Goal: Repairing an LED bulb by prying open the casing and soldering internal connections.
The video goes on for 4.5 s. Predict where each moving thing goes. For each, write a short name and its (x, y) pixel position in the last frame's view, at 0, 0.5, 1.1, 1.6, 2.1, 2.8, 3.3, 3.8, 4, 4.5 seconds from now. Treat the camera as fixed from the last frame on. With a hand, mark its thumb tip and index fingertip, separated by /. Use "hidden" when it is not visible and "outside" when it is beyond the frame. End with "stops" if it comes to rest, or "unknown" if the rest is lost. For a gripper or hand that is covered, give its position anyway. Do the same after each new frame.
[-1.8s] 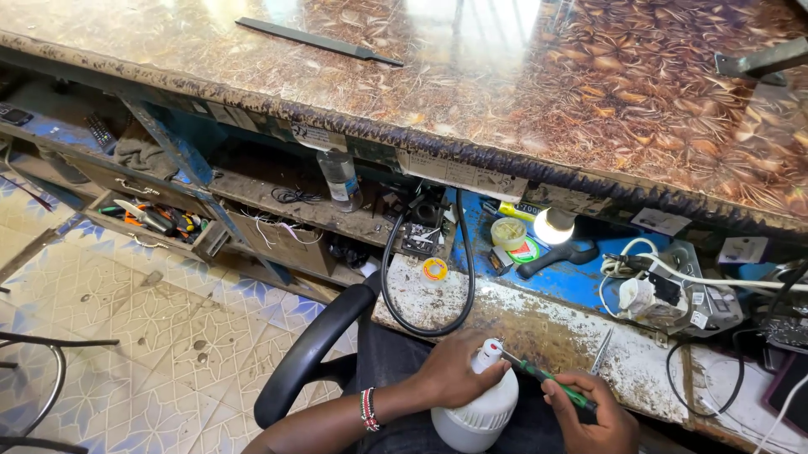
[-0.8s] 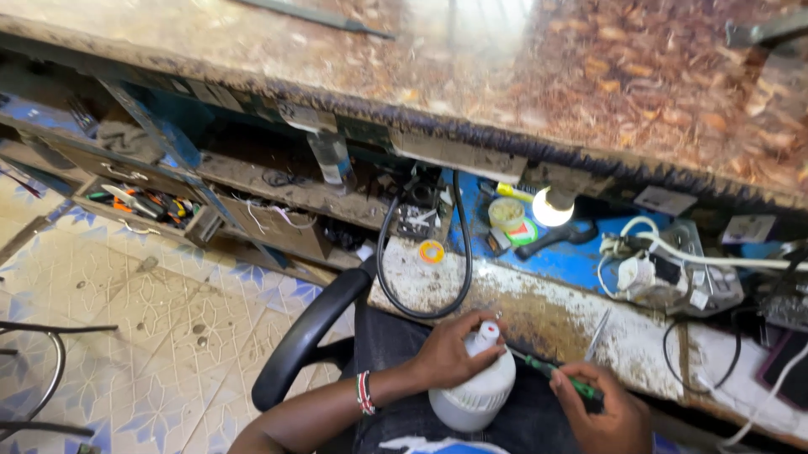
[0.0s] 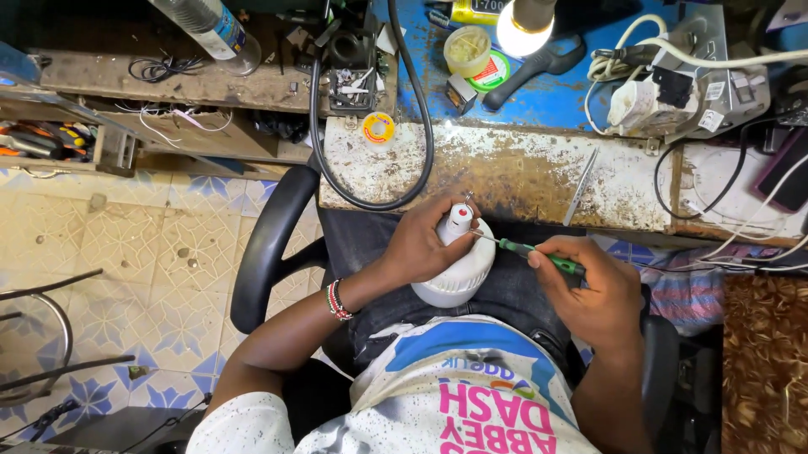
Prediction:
white LED bulb: (456, 262) (451, 260) (446, 271) (446, 271) (446, 270) (444, 268) (440, 270) (438, 256) (433, 256) (434, 232)
green-handled screwdriver: (533, 253) (526, 249) (517, 242) (515, 248) (516, 242) (524, 232) (417, 13) hidden hidden hidden
left hand: (475, 233)/(476, 212) (471, 229)/(469, 210) (460, 225)/(457, 217) (457, 229)/(462, 225) (457, 225)/(465, 218) (460, 223)/(459, 222) (459, 227)/(462, 222) (458, 224)/(466, 213) (453, 230)/(454, 225) (437, 247)/(458, 215)
right hand: (542, 251)/(543, 245) (542, 241)/(540, 278) (514, 249)/(521, 238) (516, 239)/(513, 277) (509, 249)/(515, 235) (537, 232)/(539, 221) (402, 20)/(418, 40) (330, 2)/(338, 14) (319, 2)/(331, 17) outside

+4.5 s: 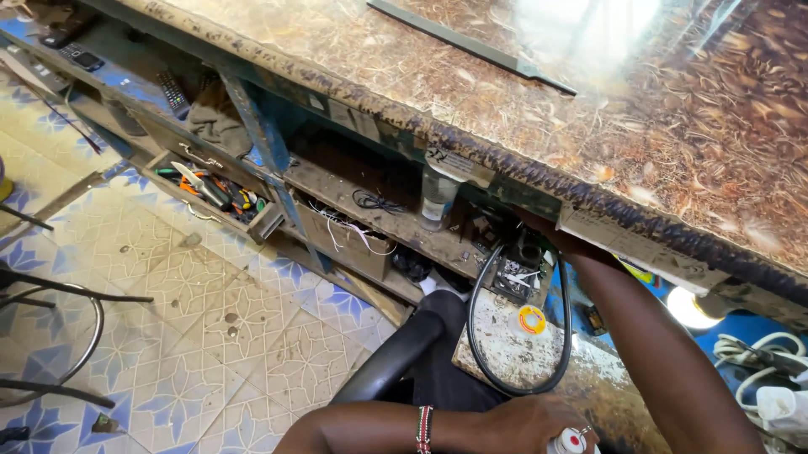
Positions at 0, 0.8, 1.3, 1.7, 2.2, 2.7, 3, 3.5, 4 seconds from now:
white LED bulb: (568, 444) outside outside stops
green-handled screwdriver: hidden (672, 444) outside (641, 453) (640, 452) (637, 445) (632, 441) (638, 436) (563, 246)
left hand: outside/(594, 437) (580, 421)/(579, 421) (590, 433)/(585, 427) (586, 431)/(584, 426) (586, 429)/(583, 424) (586, 418)/(579, 428) (583, 415)/(577, 427) (589, 414)/(577, 427) (588, 415)/(584, 427)
right hand: (497, 188)/(495, 202) outside/(686, 448) outside/(658, 453) outside/(650, 445) outside/(653, 445) (634, 437)/outside (626, 447)/(640, 443) (654, 442)/(644, 430) (577, 267)/(574, 245)

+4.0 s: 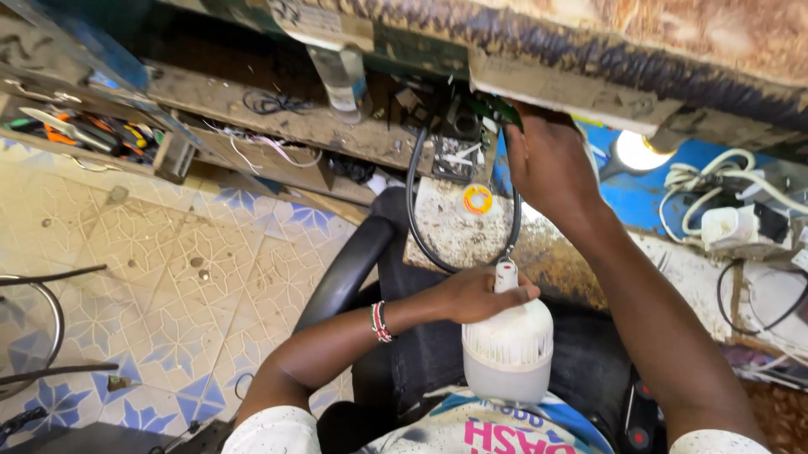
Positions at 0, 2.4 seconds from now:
white LED bulb: (508, 343) (503, 324)

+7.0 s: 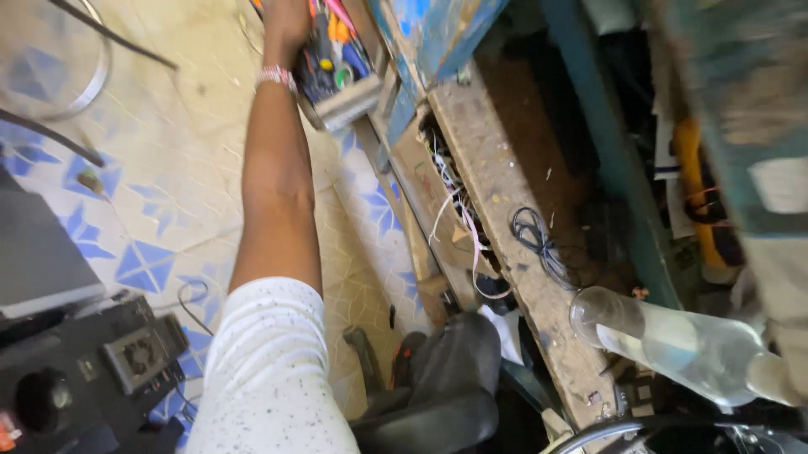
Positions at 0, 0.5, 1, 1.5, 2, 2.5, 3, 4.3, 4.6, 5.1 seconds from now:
long purple-handled screwdriver: hidden (247, 132) outside outside outside outside outside outside outside outside
left hand: (313, 14)/(306, 8) (295, 156)/(305, 173) outside outside outside outside outside outside outside outside

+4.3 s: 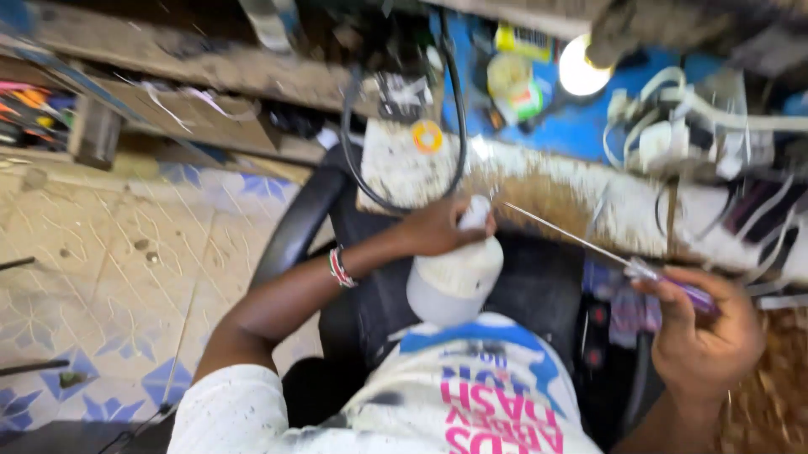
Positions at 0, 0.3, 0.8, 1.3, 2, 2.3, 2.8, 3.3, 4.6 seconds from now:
long purple-handled screwdriver: (625, 262) (595, 277) (596, 281) (588, 271) (585, 255) (588, 228) (586, 236) (579, 219) (591, 221)
left hand: (489, 231)/(492, 231) (492, 230)/(471, 234) (491, 231)/(477, 235) (488, 232)/(472, 233) (493, 225)/(468, 223) (493, 224)/(465, 226) (482, 215)/(492, 205) (477, 221)/(487, 206) (480, 225)/(483, 215)
right hand: (665, 272)/(670, 275) (629, 295)/(643, 288) (629, 296)/(644, 286) (599, 276)/(595, 317) (611, 251)/(586, 277) (602, 262)/(591, 217) (614, 243)/(618, 248) (599, 230)/(594, 213) (626, 206)/(630, 215)

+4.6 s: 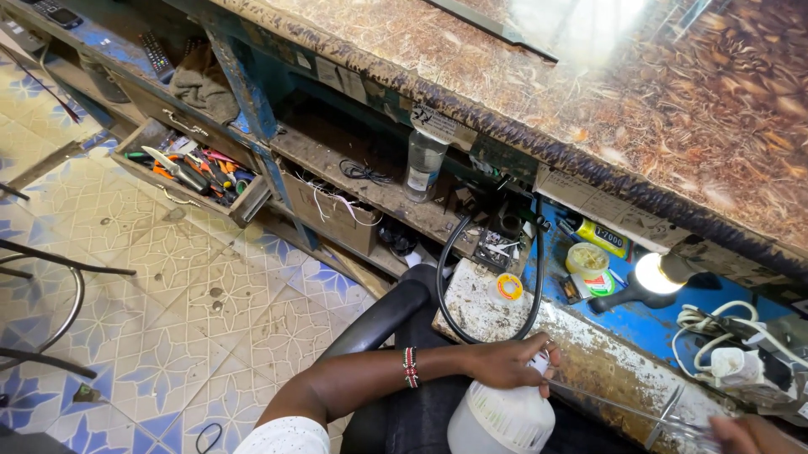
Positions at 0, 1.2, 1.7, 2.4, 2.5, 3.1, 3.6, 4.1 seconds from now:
long purple-handled screwdriver: (656, 421) (666, 403) (667, 420) (687, 403) (690, 406) (704, 407) (574, 338) (573, 311)
left hand: (549, 376)/(552, 368) (546, 370)/(553, 366) (549, 374)/(553, 368) (549, 365)/(564, 360) (551, 366)/(563, 359) (557, 363)/(563, 359) (559, 353)/(558, 360) (539, 361)/(556, 359)
right hand: (697, 417)/(701, 431) (706, 407)/(708, 383) (602, 381)/(590, 372) (619, 376)/(623, 364) (621, 377)/(625, 364) (641, 377)/(642, 367) (560, 364)/(562, 356) (571, 342)/(576, 341)

